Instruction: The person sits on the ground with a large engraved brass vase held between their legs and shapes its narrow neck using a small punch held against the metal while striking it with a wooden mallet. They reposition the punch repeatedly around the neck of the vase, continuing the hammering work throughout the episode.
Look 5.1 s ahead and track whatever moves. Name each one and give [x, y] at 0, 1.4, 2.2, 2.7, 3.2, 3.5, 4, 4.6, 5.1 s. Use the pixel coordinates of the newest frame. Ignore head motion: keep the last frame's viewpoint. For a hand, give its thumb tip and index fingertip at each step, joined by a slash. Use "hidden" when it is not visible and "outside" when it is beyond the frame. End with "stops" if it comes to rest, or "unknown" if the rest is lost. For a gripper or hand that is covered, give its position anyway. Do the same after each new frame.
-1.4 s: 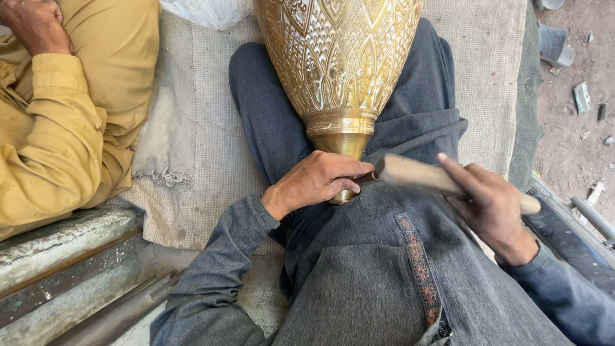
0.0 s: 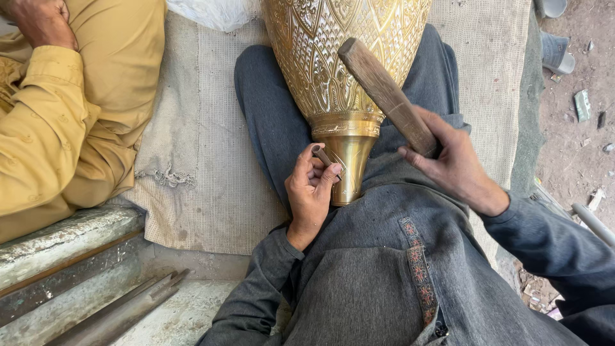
wooden mallet stick: [396, 106] [408, 138] [426, 146] [434, 151] [469, 139] [446, 165] [451, 155] [451, 164] [450, 160]
small metal punch: [326, 161] [334, 158] [338, 166] [336, 163] [341, 154] [362, 160] stops
left hand: [338, 166]/[322, 142] [344, 167]/[331, 143] [348, 171]/[336, 147] [346, 174]/[336, 150] [349, 165]/[343, 135] [363, 175]/[368, 142] [362, 175]/[366, 144] [362, 178]/[364, 146] [362, 179]/[362, 149]
right hand: [402, 156]/[406, 109] [413, 158]/[391, 124] [418, 170]/[402, 137] [434, 181]/[418, 137] [436, 181]/[445, 143] [430, 184]/[438, 158] [436, 177]/[443, 161] [441, 172]/[447, 158] [439, 172]/[446, 157]

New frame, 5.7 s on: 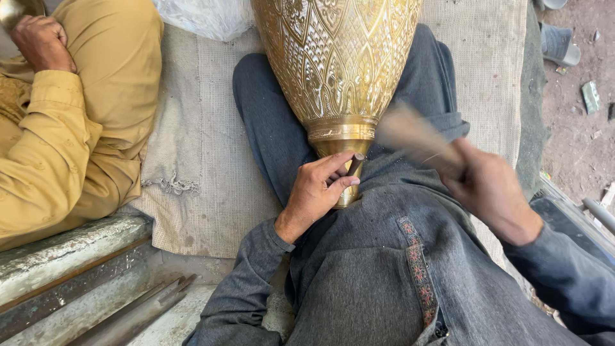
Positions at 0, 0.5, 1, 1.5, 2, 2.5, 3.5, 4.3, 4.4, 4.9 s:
wooden mallet stick: [444, 159] [446, 168] [444, 175] [452, 171] [464, 167] [459, 177] [447, 162] [415, 98] [368, 100] [376, 104]
small metal punch: [354, 167] [358, 164] [373, 170] [374, 169] [375, 169] [374, 172] [307, 160] [321, 171] stops
left hand: [358, 181]/[355, 151] [364, 180]/[365, 151] [371, 187]/[382, 157] [371, 185]/[384, 158] [371, 186]/[383, 158] [368, 188]/[381, 161] [321, 162]/[310, 151] [333, 174]/[325, 162] [333, 172]/[324, 159] [333, 171]/[323, 157]
right hand: [440, 174]/[448, 155] [443, 187]/[449, 163] [440, 189]/[447, 173] [440, 189]/[446, 173] [443, 183]/[454, 171] [444, 188]/[452, 175] [423, 171]/[431, 139] [380, 112]/[332, 109] [350, 116]/[306, 95] [350, 128]/[320, 92]

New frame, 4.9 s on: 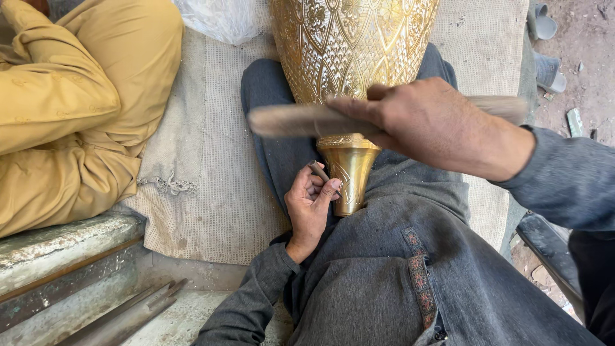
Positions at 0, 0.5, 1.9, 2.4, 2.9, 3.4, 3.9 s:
wooden mallet stick: [386, 115] [420, 124] [432, 119] [438, 139] [460, 138] [462, 143] [460, 146]
small metal punch: [322, 175] [324, 176] [320, 172] [321, 175] [331, 174] [336, 173] [338, 176]
left hand: [335, 179]/[325, 165] [338, 180]/[329, 167] [333, 175]/[320, 161] [335, 176]/[316, 164] [342, 172]/[333, 171] [348, 176]/[337, 155] [350, 179]/[339, 158]
right hand: [359, 137]/[331, 100] [385, 139]/[383, 124] [413, 141]/[396, 81] [412, 153]/[360, 123] [421, 145]/[376, 125] [428, 155]/[387, 134] [423, 173]/[399, 134]

